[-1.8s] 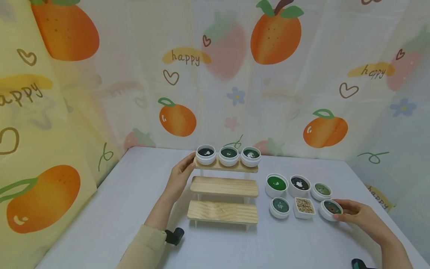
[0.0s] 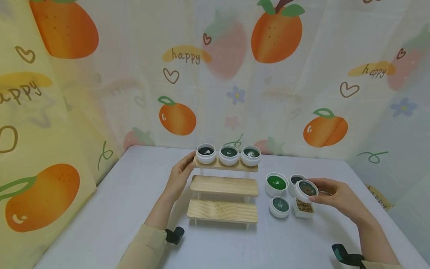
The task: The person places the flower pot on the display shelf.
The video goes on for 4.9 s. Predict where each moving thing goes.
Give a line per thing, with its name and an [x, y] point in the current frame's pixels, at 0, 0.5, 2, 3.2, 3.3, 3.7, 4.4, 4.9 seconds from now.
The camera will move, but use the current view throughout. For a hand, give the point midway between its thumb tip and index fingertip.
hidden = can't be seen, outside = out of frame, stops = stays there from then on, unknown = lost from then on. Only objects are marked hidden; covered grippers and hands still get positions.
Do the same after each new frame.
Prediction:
round white pot with teal and brown top: [306, 191] [291, 187] [250, 185] [218, 181] [216, 180] [208, 180] stops
right hand: [302, 187] [288, 184] [246, 183] [215, 179] [212, 179] [204, 178] stops

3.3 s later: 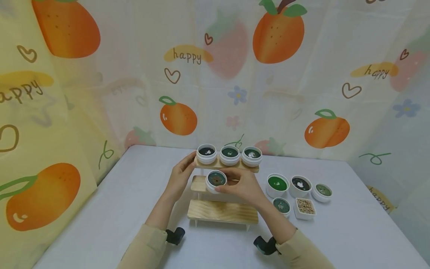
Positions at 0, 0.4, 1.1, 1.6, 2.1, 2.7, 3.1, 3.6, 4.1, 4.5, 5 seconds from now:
round white pot with teal and brown top: [216, 181] [208, 180] stops
right hand: [212, 179] [204, 178] [202, 178] [201, 177] [204, 177] [218, 180] [230, 183] [246, 183] [268, 185] [283, 184] [297, 184]

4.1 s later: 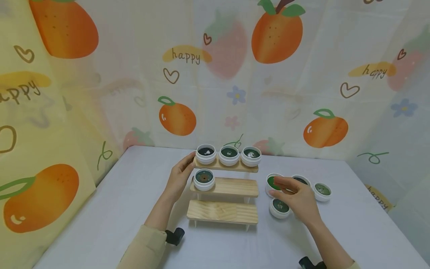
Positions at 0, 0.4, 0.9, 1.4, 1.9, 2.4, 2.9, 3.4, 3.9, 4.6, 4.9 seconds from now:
right hand: [267, 184] [283, 183] [296, 184] [301, 192] [303, 198] [304, 203] [304, 205] [304, 205] [304, 205] [306, 203] [308, 201]

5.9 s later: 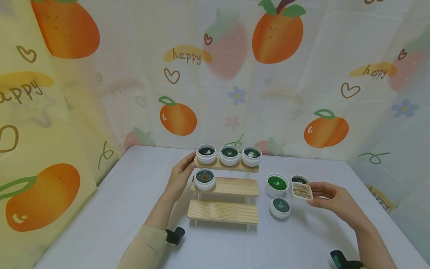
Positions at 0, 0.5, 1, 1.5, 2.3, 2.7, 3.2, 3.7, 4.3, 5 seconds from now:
square white pot with pebbles: [302, 194] [291, 190] [279, 186] [268, 185] [249, 183] [239, 181] [231, 181] stops
right hand: [302, 191] [292, 187] [280, 184] [270, 183] [250, 181] [240, 180] [233, 179] [230, 178] stops

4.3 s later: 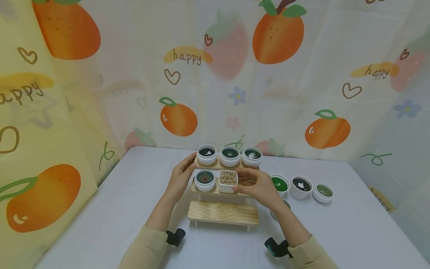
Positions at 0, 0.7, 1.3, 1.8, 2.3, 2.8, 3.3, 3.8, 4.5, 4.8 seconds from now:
right hand: [229, 180] [229, 179] [236, 178] [248, 180] [264, 183] [276, 190] [281, 197] [281, 202] [277, 205] [277, 206]

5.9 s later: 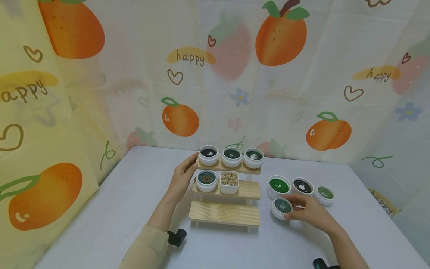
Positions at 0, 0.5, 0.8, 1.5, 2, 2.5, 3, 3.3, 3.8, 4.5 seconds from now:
round white pot with teal top: [282, 208] [282, 202] [279, 196] [271, 188] [261, 186] [255, 185] stops
right hand: [277, 205] [278, 199] [276, 193] [267, 186] [258, 184] [253, 183] stops

